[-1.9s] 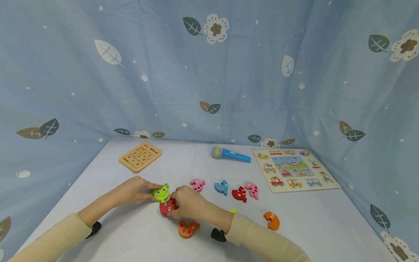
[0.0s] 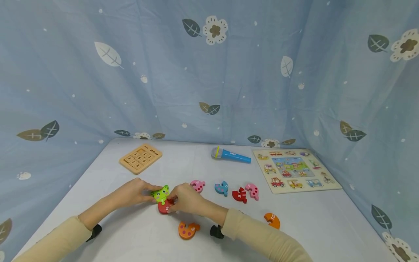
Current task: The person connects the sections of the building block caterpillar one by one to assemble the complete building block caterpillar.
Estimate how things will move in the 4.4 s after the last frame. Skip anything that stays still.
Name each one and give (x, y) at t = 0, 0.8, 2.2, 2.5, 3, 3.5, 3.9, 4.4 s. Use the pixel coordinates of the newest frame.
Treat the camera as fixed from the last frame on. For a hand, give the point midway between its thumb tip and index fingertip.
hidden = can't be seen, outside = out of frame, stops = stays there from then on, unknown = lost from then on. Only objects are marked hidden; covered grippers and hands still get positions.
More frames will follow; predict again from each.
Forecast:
orange dotted caterpillar block: (188, 231) (188, 231) (187, 229) (186, 223) (185, 221) (185, 221) (185, 219) (186, 218)
right hand: (163, 208) (168, 208) (187, 231) (186, 224) (186, 225) (188, 226) (183, 222) (180, 222)

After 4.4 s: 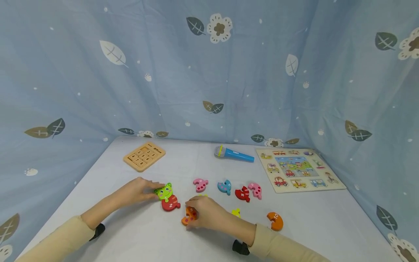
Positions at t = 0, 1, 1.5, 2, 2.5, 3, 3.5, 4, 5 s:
orange dotted caterpillar block: (189, 216) (189, 210) (184, 205) (183, 202) (182, 204) (182, 204) (181, 205) (180, 206) (179, 207)
right hand: (183, 220) (183, 212) (178, 207) (176, 205) (176, 207) (180, 205) (182, 208) (182, 210) (200, 185)

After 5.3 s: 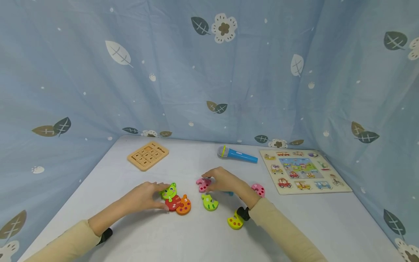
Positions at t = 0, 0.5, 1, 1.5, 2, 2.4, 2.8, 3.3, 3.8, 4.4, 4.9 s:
pink dotted caterpillar block: (203, 186) (203, 186) (203, 186) (197, 189) (193, 191) (191, 193) (189, 194) (189, 195) stops
right hand: (201, 187) (199, 189) (198, 189) (193, 193) (189, 194) (186, 198) (185, 199) (184, 200) (185, 201) (185, 202) (194, 200)

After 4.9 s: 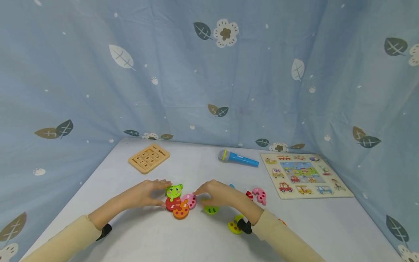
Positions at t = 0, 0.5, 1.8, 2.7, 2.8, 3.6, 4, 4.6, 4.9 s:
green striped caterpillar block: (211, 208) (209, 205) (205, 194) stops
right hand: (195, 203) (203, 209) (201, 199) (209, 196) (209, 197) (207, 196) (207, 196) stops

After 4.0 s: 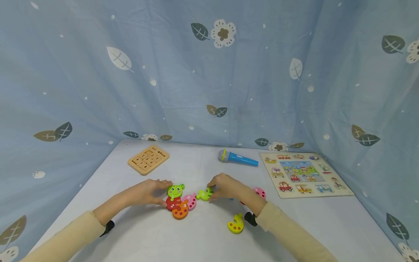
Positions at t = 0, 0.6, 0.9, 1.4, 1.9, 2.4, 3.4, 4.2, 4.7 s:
right hand: (206, 196) (203, 196) (203, 196) (203, 196) (202, 198) (198, 197) (194, 197) stops

